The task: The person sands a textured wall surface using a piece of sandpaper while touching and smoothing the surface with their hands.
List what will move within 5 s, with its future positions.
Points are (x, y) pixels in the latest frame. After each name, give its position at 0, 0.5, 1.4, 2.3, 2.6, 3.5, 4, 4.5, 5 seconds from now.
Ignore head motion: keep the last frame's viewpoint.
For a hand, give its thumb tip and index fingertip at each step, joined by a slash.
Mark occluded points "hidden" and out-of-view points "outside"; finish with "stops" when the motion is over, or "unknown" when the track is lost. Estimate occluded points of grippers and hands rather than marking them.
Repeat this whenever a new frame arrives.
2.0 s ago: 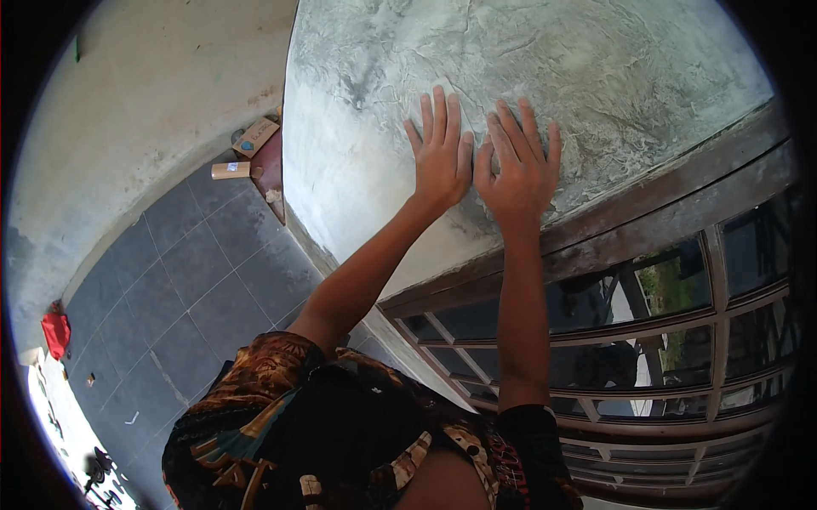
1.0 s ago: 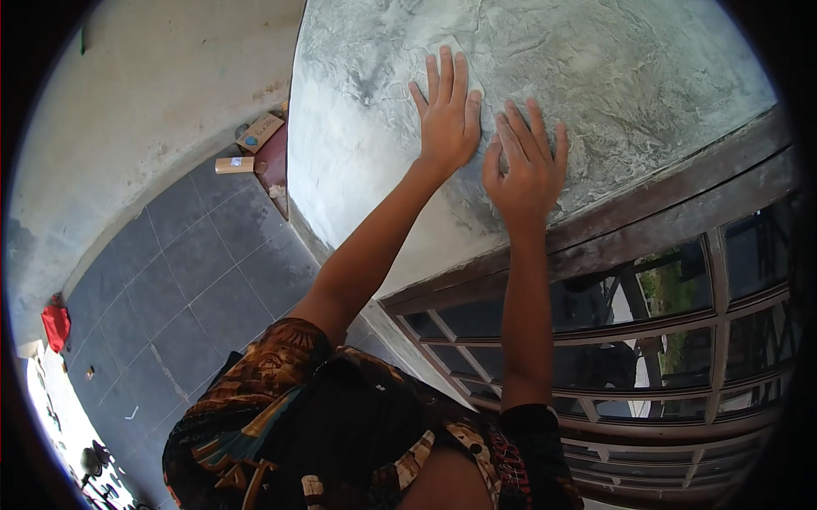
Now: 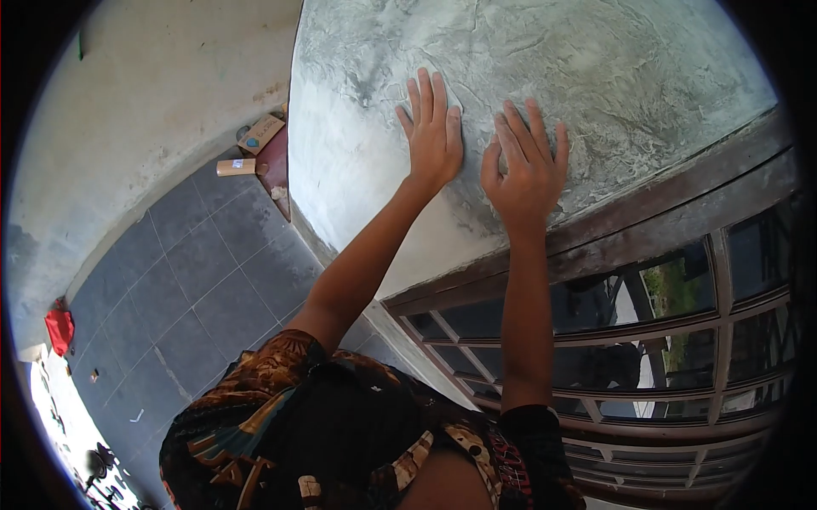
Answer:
small grey piece of sandpaper: (438, 102) (445, 148) (458, 84) (456, 152) hidden hidden (455, 157) (457, 76) (459, 146)
left hand: (457, 124)/(436, 89) (466, 156)/(453, 117) (483, 116)/(467, 73) (477, 157)/(463, 118) unknown

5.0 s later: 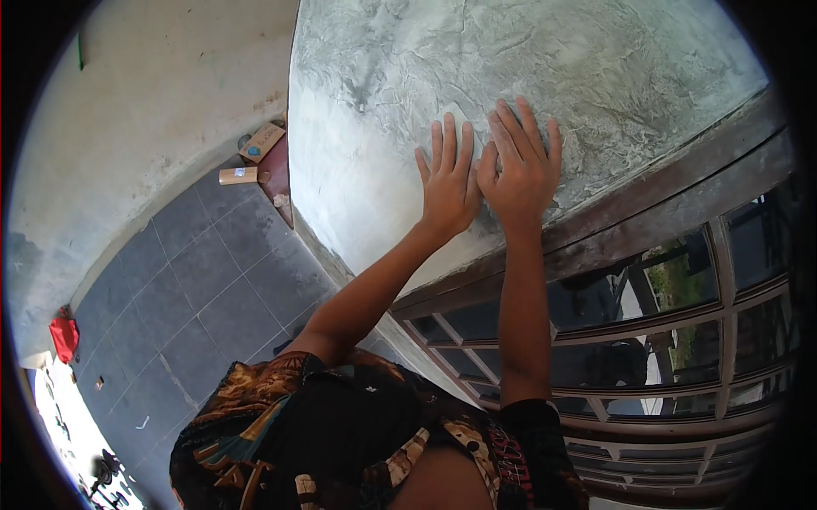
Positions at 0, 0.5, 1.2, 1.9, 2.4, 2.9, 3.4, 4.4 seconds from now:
small grey piece of sandpaper: (453, 147) (437, 97) (432, 113) (430, 132) (440, 133) (451, 135) (457, 97) (430, 119)
left hand: (482, 154)/(464, 111) (456, 113)/(439, 76) (452, 134)/(435, 98) (451, 144)/(437, 109) unknown
right hand: (495, 139)/(493, 119) (496, 141)/(493, 121) (490, 137)/(491, 113) (488, 120)/(483, 82) (495, 123)/(491, 87) (493, 123)/(492, 89) (491, 123)/(495, 90) (497, 126)/(495, 97)

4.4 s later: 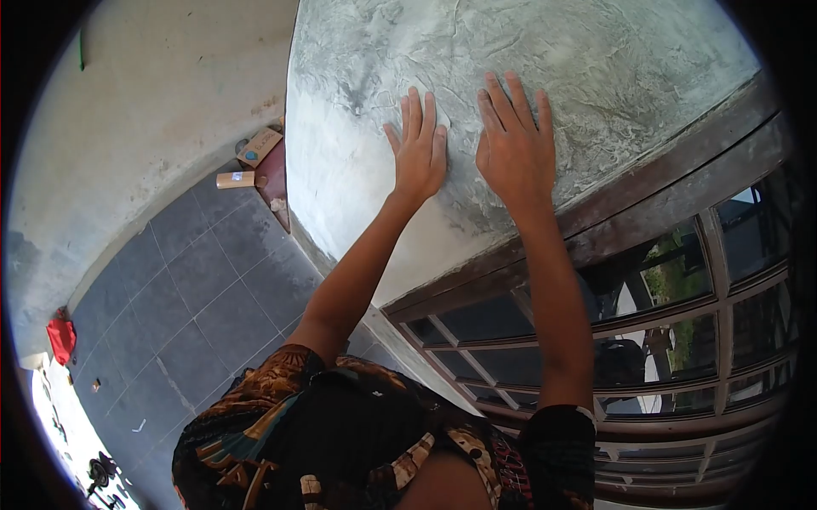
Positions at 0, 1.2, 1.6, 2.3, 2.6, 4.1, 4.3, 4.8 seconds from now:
small grey piece of sandpaper: (424, 121) (448, 156) (446, 146) (453, 133) (455, 128) (441, 156) (437, 128) (446, 149)
left hand: (443, 140)/(431, 106) (465, 164)/(461, 128) (465, 162)/(459, 123) unknown

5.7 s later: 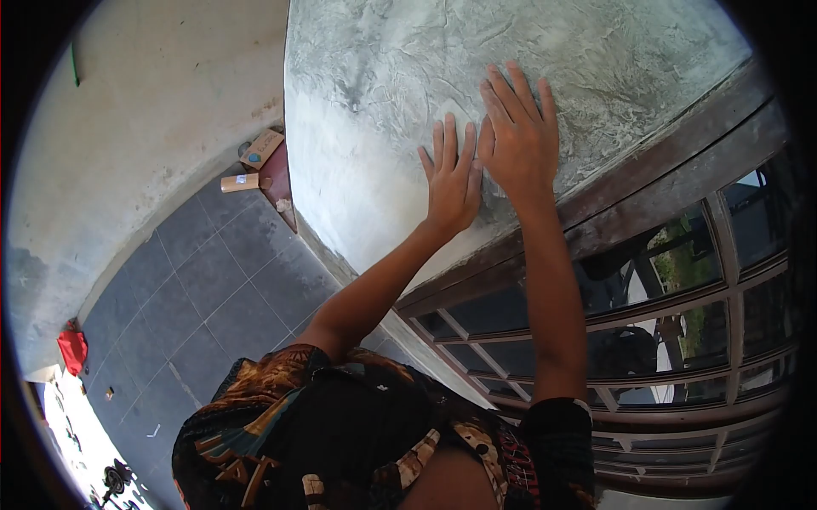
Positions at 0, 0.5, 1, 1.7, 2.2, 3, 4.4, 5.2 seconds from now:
small grey piece of sandpaper: (453, 140) (439, 145) (473, 108) (471, 151) (463, 167) (470, 172) (469, 165) (489, 164)
left hand: (475, 158)/(469, 118) (453, 160)/(448, 126) (460, 145)/(483, 124) (447, 167)/(475, 158) (430, 120)/(461, 101) (435, 118)/(467, 107) (443, 117)/(474, 105) (442, 118)/(473, 105)
right hand: (487, 114)/(486, 86) (492, 112)/(487, 87) (517, 123)/(518, 88) (457, 171)/(474, 142) (421, 145)/(469, 148) (433, 147)/(476, 153) (432, 137)/(480, 147) (436, 132)/(485, 150)

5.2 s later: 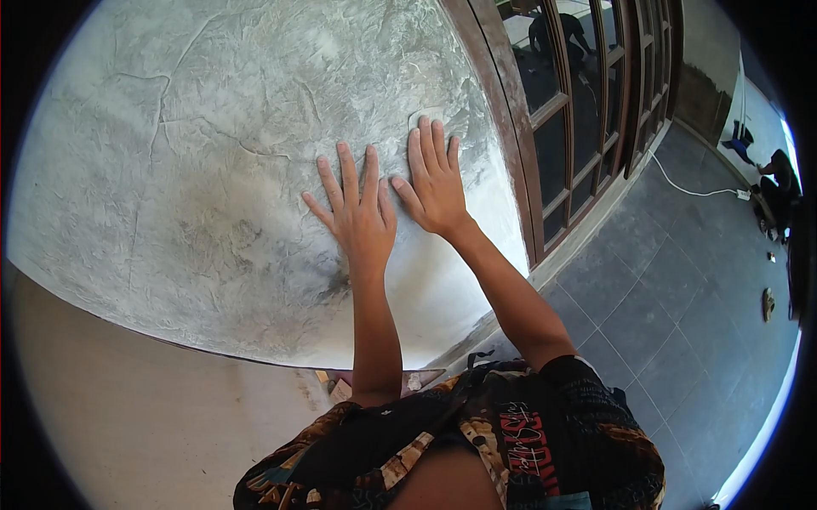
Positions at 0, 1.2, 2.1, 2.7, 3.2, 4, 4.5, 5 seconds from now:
small grey piece of sandpaper: (433, 140) (440, 186) (439, 160) (435, 128) (441, 181) (439, 136) (438, 177) (442, 151)
right hand: (396, 191)/(416, 144) (402, 212)/(420, 168) (400, 198)/(420, 152) (396, 180)/(418, 132) (402, 211)/(423, 168) (396, 188)/(420, 140) (397, 211)/(419, 164) (401, 192)/(423, 146)

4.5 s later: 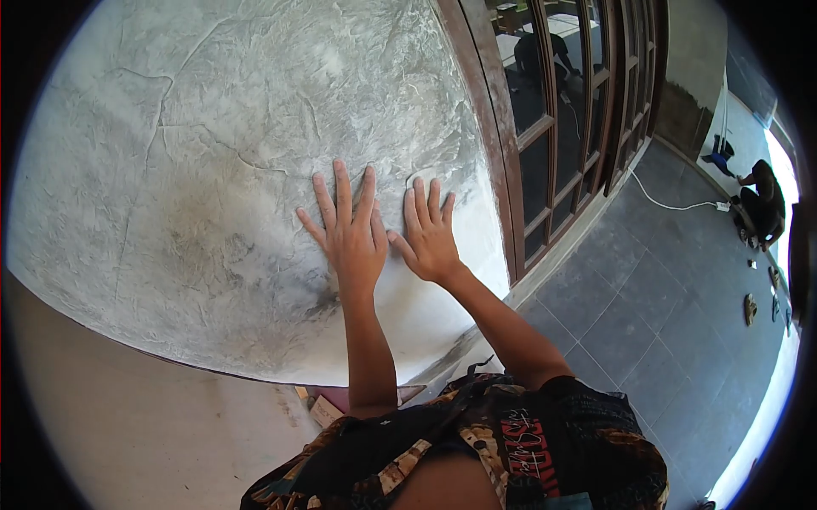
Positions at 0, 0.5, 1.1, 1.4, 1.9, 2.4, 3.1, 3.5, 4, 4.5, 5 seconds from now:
small grey piece of sandpaper: (428, 196) (433, 171) (429, 207) (427, 209) (436, 202) (445, 196) (448, 187) (438, 177) (437, 146) (436, 192) (436, 148)
left hand: (373, 205)/(369, 171) (380, 188)/(380, 153) (382, 179)/(389, 147) (379, 178)/(387, 149) (372, 183)/(385, 153) (372, 182)/(386, 154) unknown
right hand: (387, 229)/(409, 184) (392, 211)/(415, 166) (392, 233)/(409, 190) (390, 221)/(409, 176) unknown

